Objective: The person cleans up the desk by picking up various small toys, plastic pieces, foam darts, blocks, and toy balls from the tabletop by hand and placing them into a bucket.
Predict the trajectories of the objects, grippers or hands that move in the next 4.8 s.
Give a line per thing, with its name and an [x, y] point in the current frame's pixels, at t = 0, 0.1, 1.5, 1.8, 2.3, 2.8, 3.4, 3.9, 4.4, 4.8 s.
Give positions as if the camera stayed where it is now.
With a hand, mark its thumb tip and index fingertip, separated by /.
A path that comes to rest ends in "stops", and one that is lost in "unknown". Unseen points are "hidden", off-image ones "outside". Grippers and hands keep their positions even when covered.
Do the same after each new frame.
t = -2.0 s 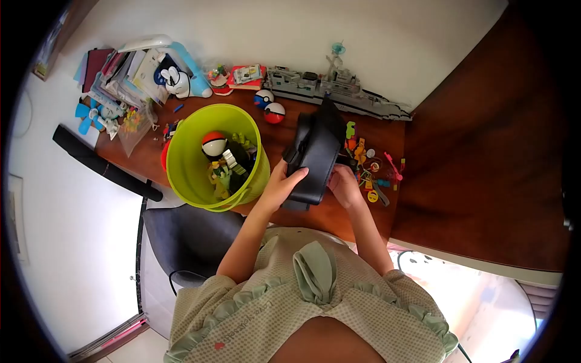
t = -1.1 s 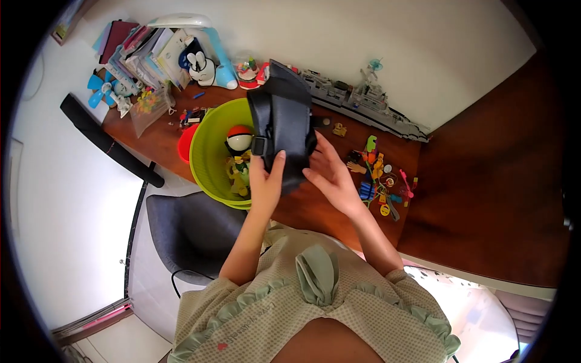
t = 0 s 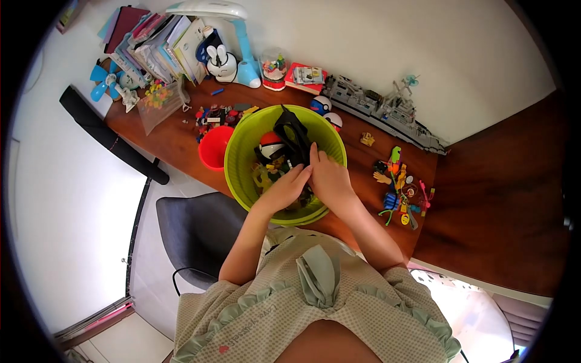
bundle of blue foam darts: [391, 201] [391, 201] [391, 201] [391, 201] [391, 201] [389, 201] [388, 193] [371, 177] [315, 166] [266, 167]
left hand: [309, 170]/[310, 170] [308, 171]/[309, 170] [387, 207]/[387, 192] [382, 214]/[380, 203] [381, 211]/[375, 198] [386, 212]/[387, 196] [392, 219]/[384, 195] [374, 216]/[368, 186] [311, 207]/[299, 174] [253, 192]/[245, 170]
right hand: [312, 175]/[314, 143] [312, 173]/[313, 143] [389, 208]/[394, 192] [392, 219]/[393, 209] [395, 215]/[404, 202] [391, 215]/[398, 202] [398, 209]/[404, 194] [384, 198]/[393, 177] [333, 189]/[336, 165] [277, 183]/[274, 167]

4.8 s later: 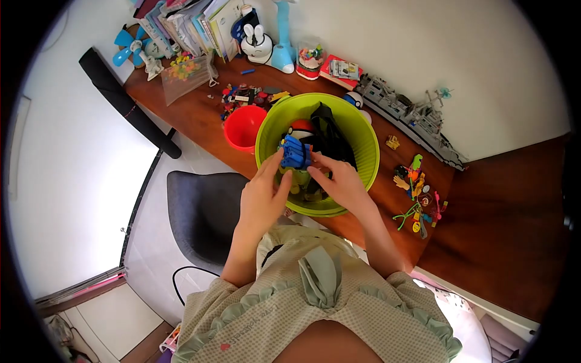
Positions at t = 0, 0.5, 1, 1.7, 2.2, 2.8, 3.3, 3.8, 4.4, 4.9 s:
bundle of blue foam darts: [296, 153] [284, 159] stops
gray plastic toy knife: [423, 229] [423, 229] [423, 229] [423, 229] [423, 229] [423, 230] [417, 230] [427, 222] [414, 223] [409, 202]
small teal plastic toy: [427, 218] [427, 218] [427, 218] [427, 218] [427, 218] [427, 218] [427, 218] [422, 219] [414, 221] [397, 207]
left hand: [289, 176]/[282, 153] [280, 165]/[282, 145] [328, 186]/[340, 172] [413, 222]/[419, 215] [403, 227]/[405, 223] [411, 227]/[412, 224] [417, 222]/[417, 224] [426, 225]/[425, 228] [418, 230]/[419, 220] [401, 220]/[405, 197]
right hand: [312, 170]/[310, 154] [303, 169]/[306, 160] [350, 178]/[348, 166] [414, 219]/[413, 211] [413, 231]/[413, 226] [419, 231]/[426, 224] [417, 233]/[418, 226] [428, 227]/[433, 218] [413, 227]/[415, 218] [410, 208]/[408, 198]

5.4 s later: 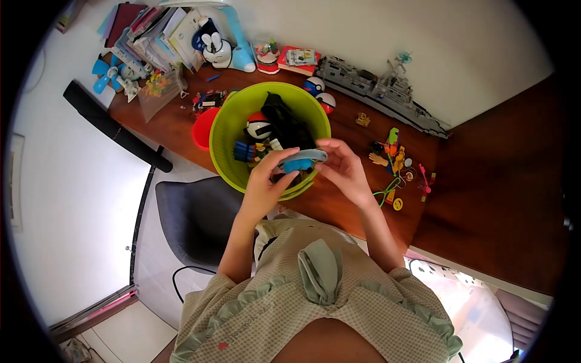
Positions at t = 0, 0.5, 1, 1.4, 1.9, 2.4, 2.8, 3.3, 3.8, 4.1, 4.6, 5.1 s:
gray plastic toy knife: [304, 156] [262, 157] hidden hidden hidden hidden hidden hidden hidden hidden hidden hidden
small teal plastic toy: [297, 165] [254, 160] hidden hidden hidden hidden hidden hidden hidden hidden hidden hidden
green plastic slingshot: [388, 190] [388, 190] [388, 190] [388, 190] [388, 190] [388, 190] [388, 190] [383, 191] [378, 195] [375, 191] [377, 190] [373, 174]
left hand: [295, 174]/[296, 149] [248, 164]/[246, 149] [242, 153]/[241, 142] [254, 152]/[253, 144] [327, 172]/[332, 164] [379, 198]/[382, 195] [374, 201]/[376, 196] [372, 197]/[373, 190] [368, 199]/[366, 196] [366, 198]/[365, 194] [365, 193]/[366, 188] [364, 193]/[367, 163]
right hand: [318, 165]/[319, 142] [275, 168]/[277, 158] [266, 170]/[266, 165] [272, 165]/[270, 158] [345, 174]/[343, 167] [391, 197]/[389, 193] [392, 208]/[391, 202] [378, 205]/[381, 197] [380, 208]/[379, 202] [382, 200]/[378, 196] [397, 182]/[392, 177] [399, 168]/[392, 163]

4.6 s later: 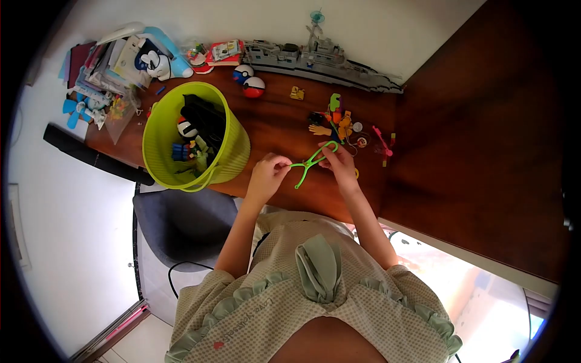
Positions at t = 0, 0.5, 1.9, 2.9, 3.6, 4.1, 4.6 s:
green plastic slingshot: [311, 162] [289, 145] [190, 157] [194, 167] stops
left hand: [288, 167]/[289, 162] [265, 167]/[257, 135] [161, 158]/[159, 144] [253, 166]/[259, 158] [323, 182]/[327, 178] [334, 179]/[336, 169] [339, 179]/[342, 164]
right hand: [324, 149]/[320, 145] [307, 131]/[301, 128] [204, 147]/[199, 141] [274, 162]/[270, 156] [339, 188]/[336, 183] [353, 187]/[357, 176] [351, 180]/[358, 166]

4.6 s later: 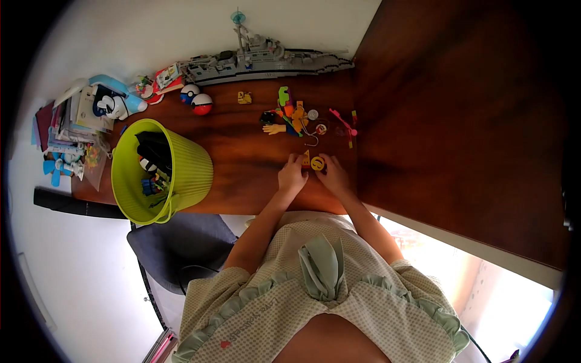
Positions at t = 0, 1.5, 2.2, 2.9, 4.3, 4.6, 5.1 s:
yellow smiley face disc: [318, 163] [302, 161] [229, 172] [162, 163] hidden hidden hidden
flat yellow plastic wedge: [306, 159] [292, 155] [210, 168] [151, 177] hidden hidden hidden
left hand: [305, 173]/[304, 157] [285, 162]/[283, 159] [197, 177]/[193, 169] [143, 183]/[138, 180] [214, 169]/[216, 165] [246, 162]/[248, 158] [275, 159]/[276, 153]
right hand: [318, 171]/[321, 155] [305, 164]/[302, 159] [234, 170]/[230, 165] [165, 162]/[160, 154] [224, 166]/[218, 158] [253, 163]/[249, 155] [280, 157]/[278, 150]

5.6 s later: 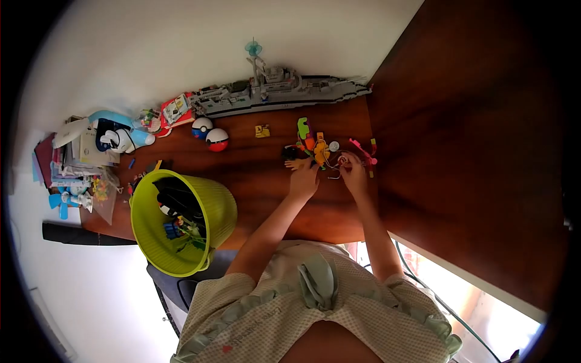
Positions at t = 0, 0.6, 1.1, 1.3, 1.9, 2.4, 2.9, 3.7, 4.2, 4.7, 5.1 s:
small blue plastic piece: hidden hidden [302, 186] [293, 193] [239, 231] [180, 248] [164, 243] hidden hidden hidden hidden
tan rubber band: hidden hidden [328, 170] [319, 177] [263, 202] [189, 220] [154, 234] hidden hidden hidden hidden
small tan toy hand: [297, 164] [289, 166] [286, 170] stops
left hand: [314, 177]/[317, 163] [307, 178]/[311, 172] [308, 184]/[306, 180] [298, 193]/[296, 188] [243, 232]/[237, 223] [186, 247]/[178, 246] [168, 245]/[163, 246] [175, 232]/[171, 226] [205, 236]/[205, 231] [280, 212]/[280, 208] [302, 205]/[304, 201]
right hand: [342, 166]/[344, 153] [340, 167]/[340, 163] [336, 170]/[336, 165] [326, 176]/[325, 169] [275, 198]/[268, 192] [199, 217]/[189, 212] [161, 228]/[150, 224] [190, 217]/[180, 212] [227, 219]/[218, 213] [288, 210]/[283, 203] [320, 201]/[317, 194]

